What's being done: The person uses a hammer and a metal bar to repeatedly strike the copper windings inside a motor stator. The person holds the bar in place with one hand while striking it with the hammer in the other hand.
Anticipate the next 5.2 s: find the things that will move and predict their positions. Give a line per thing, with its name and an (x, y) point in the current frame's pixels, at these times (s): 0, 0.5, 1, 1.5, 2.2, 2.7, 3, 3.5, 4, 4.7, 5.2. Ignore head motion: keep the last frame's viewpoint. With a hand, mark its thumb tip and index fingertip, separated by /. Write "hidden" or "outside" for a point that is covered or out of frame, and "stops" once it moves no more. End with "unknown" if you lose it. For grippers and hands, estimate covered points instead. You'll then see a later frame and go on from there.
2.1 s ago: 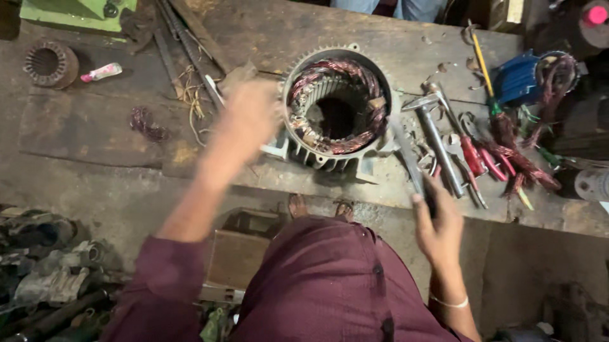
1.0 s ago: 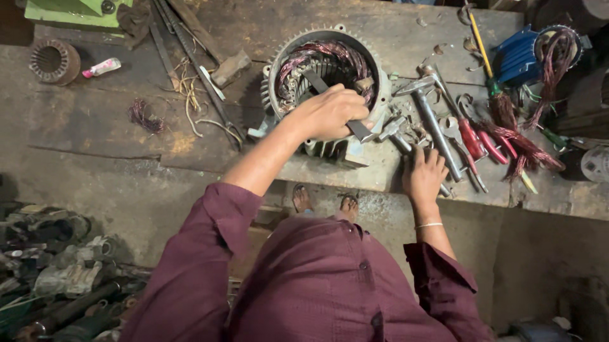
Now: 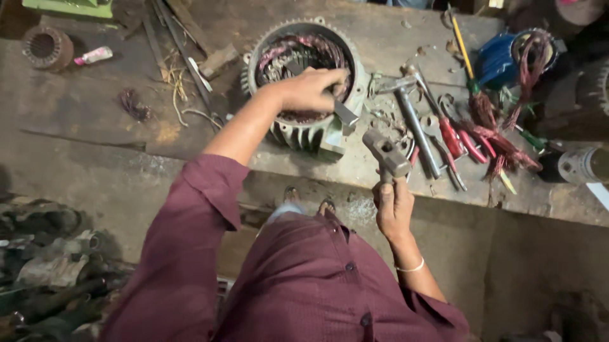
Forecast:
steel hammer: (386, 166) (382, 159) (360, 151) (360, 145) (456, 207) (529, 216) (356, 150) (362, 144) (388, 168) (377, 180) (465, 279)
flat metal bar: (331, 98) (319, 96) (318, 91) (316, 87) (316, 92) (315, 92) (314, 90) (317, 90) (308, 88) (309, 90) (311, 92)
left hand: (330, 104)/(336, 87) (349, 82)/(344, 77) (349, 83)/(347, 75) (345, 83)/(346, 69) (343, 81)/(345, 67) (343, 80)/(343, 77) (344, 77)/(334, 84) (346, 79)/(330, 86) (338, 85)/(321, 91) (340, 89)/(329, 90) (339, 88)/(337, 70)
right hand: (387, 182)/(381, 170) (377, 173)/(373, 163) (361, 167)/(361, 167) (364, 163)/(363, 165) (416, 201)/(407, 196) (456, 207)/(434, 198) (362, 167)/(369, 161) (365, 164)/(371, 161) (387, 187)/(387, 193) (379, 198)/(381, 199) (401, 223)/(390, 205)

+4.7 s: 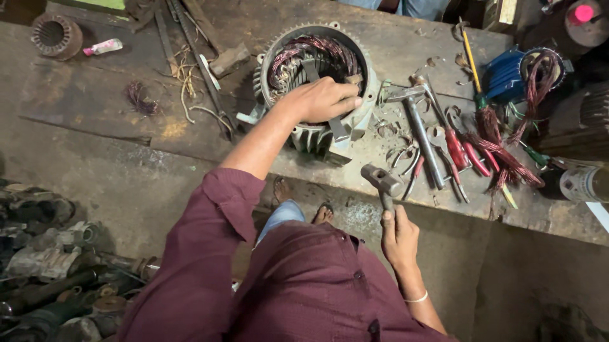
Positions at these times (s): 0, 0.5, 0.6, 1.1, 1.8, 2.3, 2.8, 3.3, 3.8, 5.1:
steel hammer: (384, 193) (474, 301) (421, 258) (406, 244) (375, 182) (395, 213) (449, 277) (450, 265) (399, 165) (394, 173)
flat metal bar: (325, 100) (327, 102) (328, 105) (326, 107) (319, 99) (320, 106) (323, 107) (323, 102) (324, 109) (303, 88)
left hand: (358, 101)/(345, 102) (355, 100)/(354, 82) (357, 100)/(356, 83) (357, 102)/(353, 86) (355, 98)/(348, 84) (354, 98)/(342, 87) (354, 99)/(348, 85) (351, 96)/(336, 88) (317, 74)/(308, 52) (137, 89)/(125, 85)
right hand: (387, 212)/(387, 213) (412, 240)/(400, 220) (374, 200)/(373, 193) (377, 204)/(376, 193) (383, 200)/(384, 195) (388, 200)/(391, 198) (402, 229)/(399, 221) (409, 231)/(407, 213) (401, 183)/(414, 177) (309, 112)/(313, 92)

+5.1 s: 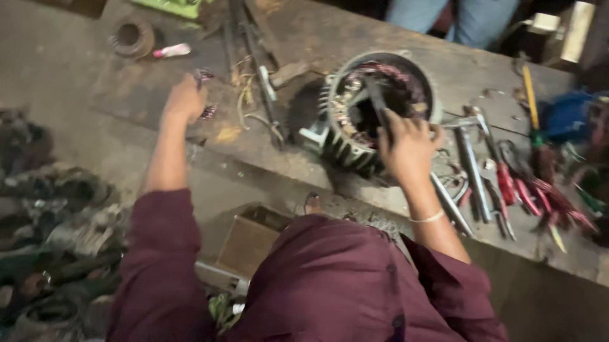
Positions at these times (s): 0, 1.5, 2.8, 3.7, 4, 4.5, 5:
steel hammer: (444, 195) (444, 195) (444, 195) (442, 176) (443, 176) (449, 182) (548, 271)
flat metal bar: (380, 106) (414, 143) (417, 157) (395, 118) (396, 117) (403, 120) (396, 118)
clump of cut copper wire: (205, 78) (203, 97) stops
left hand: (207, 88)/(195, 83) (343, 149)/(318, 132) (428, 179)/(439, 169) (407, 139)/(410, 134) (404, 137)/(412, 133) (407, 132)/(412, 130) (395, 124)/(404, 122)
right hand: (382, 130)/(389, 111) (402, 186)/(432, 158) (493, 189)/(490, 177) (448, 190)/(455, 184) (448, 189)/(455, 185) (451, 197)/(466, 188) (513, 273)/(492, 249)

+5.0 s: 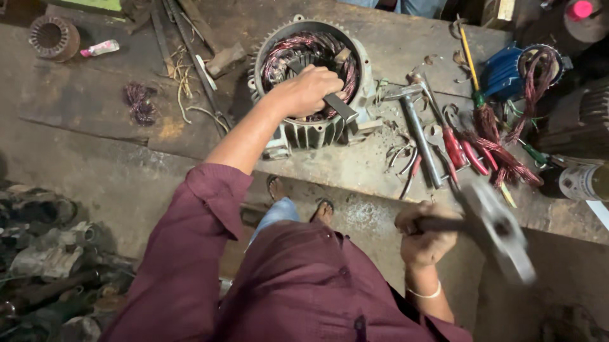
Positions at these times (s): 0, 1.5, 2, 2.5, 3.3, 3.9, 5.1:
steel hammer: (471, 226) (428, 241) (446, 248) (451, 254) (418, 154) (454, 174) (425, 192)
left hand: (326, 99)/(335, 96) (345, 89)/(334, 100) (345, 89)/(338, 97) (345, 89)/(337, 98) (341, 88)/(332, 96) (341, 88)/(334, 93) (353, 97)/(331, 107)
right hand: (440, 233)/(424, 213) (370, 188)/(365, 185) (379, 190)/(376, 180) (371, 188)/(365, 188) (404, 187)/(401, 188) (414, 184)/(409, 184) (410, 211)/(403, 215)

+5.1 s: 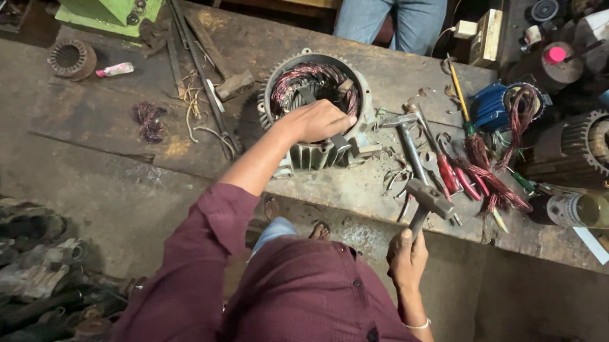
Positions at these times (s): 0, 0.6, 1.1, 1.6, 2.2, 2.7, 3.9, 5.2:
steel hammer: (422, 213) (408, 207) (416, 194) (444, 278) (434, 262) (438, 277) (350, 177) (394, 187)
left hand: (356, 121)/(334, 131) (354, 120)/(333, 127) (354, 115)/(334, 126) (353, 116)/(339, 121) (352, 112)/(345, 103) (352, 110)/(348, 95) (351, 110)/(351, 93) (282, 97)/(270, 81)
right hand: (408, 231)/(401, 236) (396, 230)/(389, 232) (406, 218)/(398, 222) (396, 221)/(389, 213) (355, 214)/(357, 204) (361, 211)/(362, 205) (347, 193)/(350, 187) (328, 134)/(339, 120)

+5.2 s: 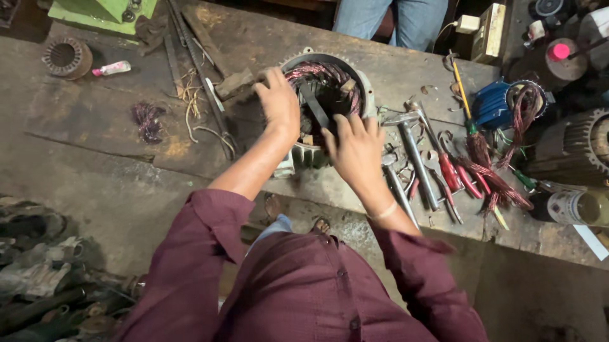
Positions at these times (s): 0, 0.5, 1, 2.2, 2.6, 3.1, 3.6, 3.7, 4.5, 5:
flat metal bar: (319, 113) (317, 115) (313, 111) (400, 180) (406, 191) (416, 189) (421, 185) (416, 184) (406, 86) (393, 94)
clump of cut copper wire: hidden hidden hidden (290, 79) (279, 81) (239, 83) (150, 106) (150, 113) (154, 106) (154, 106)
left hand: (281, 94)/(270, 77) (284, 96)/(265, 79) (274, 84)/(258, 76) (278, 89)/(270, 85) (281, 87)/(270, 89) (241, 91)/(242, 107) (149, 106)/(141, 118) (149, 122)/(133, 116) (313, 90)/(311, 88) (277, 70)/(287, 69)
right hand: (329, 132)/(341, 118) (323, 127)/(325, 107) (322, 122)/(323, 104) (412, 214)/(417, 196) (417, 225)/(422, 206) (423, 224)/(430, 209) (424, 219)/(433, 205) (420, 216)/(430, 202) (389, 129)/(410, 115) (381, 129)/(399, 115)

